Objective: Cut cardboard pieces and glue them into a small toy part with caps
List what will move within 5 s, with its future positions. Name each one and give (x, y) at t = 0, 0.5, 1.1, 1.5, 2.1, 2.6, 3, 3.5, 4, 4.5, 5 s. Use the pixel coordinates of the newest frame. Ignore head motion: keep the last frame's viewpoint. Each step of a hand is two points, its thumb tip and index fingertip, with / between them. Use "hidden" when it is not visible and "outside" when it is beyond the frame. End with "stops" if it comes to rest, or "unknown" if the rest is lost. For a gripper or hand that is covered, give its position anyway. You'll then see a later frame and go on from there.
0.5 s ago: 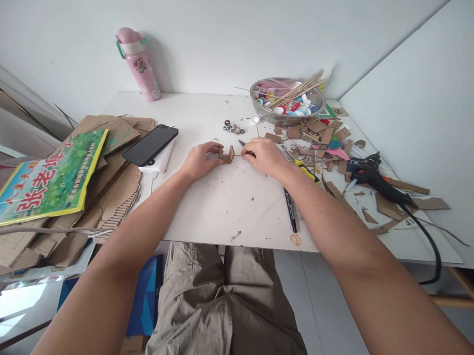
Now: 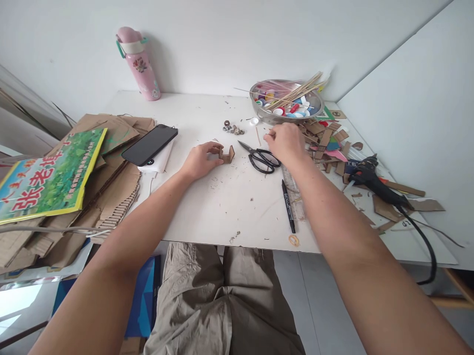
small U-shaped cardboard part: (227, 156) (227, 153) (221, 142) (222, 143) (226, 157) stops
thin wooden toothpick: (258, 135) (264, 143) (254, 143) (252, 145) (235, 155) (226, 155) stops
left hand: (220, 163)/(222, 151) (221, 160)/(222, 147) (221, 149)/(218, 138) (221, 151)/(218, 139) (218, 164)/(219, 149) (213, 157)/(211, 158) (220, 165)/(226, 145) (220, 162)/(219, 151) (219, 161)/(218, 152) (217, 161)/(218, 151) (223, 163)/(221, 140)
right hand: (264, 139)/(264, 140) (257, 144)/(256, 145) (246, 145)/(246, 145) (246, 146)/(245, 148) (235, 156)/(229, 160) (233, 158)/(229, 158) (225, 163)/(221, 146) (225, 161)/(219, 149) stops

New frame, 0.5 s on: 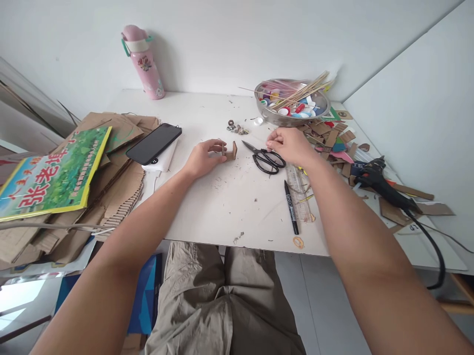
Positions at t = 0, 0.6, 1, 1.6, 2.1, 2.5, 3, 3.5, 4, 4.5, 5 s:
small U-shaped cardboard part: (230, 153) (224, 142) (226, 143) (229, 157) stops
thin wooden toothpick: (267, 144) (258, 144) (255, 145) (238, 155) (229, 155) stops
left hand: (224, 160)/(225, 147) (224, 149)/(221, 138) (225, 151)/(221, 139) (221, 164)/(222, 149) (216, 157)/(214, 158) (223, 165)/(229, 145) (223, 162)/(222, 151) (222, 161)/(221, 152) (220, 161)/(221, 151) (226, 163)/(224, 139) (211, 128)/(216, 136)
right hand: (261, 144)/(259, 146) (249, 146)/(250, 146) (249, 146)/(249, 148) (238, 157)/(231, 160) (236, 158)/(232, 158) (228, 163)/(225, 146) (228, 161)/(222, 149) (227, 161)/(222, 149) (228, 160)/(221, 149) (225, 162)/(220, 149) (253, 131)/(246, 131)

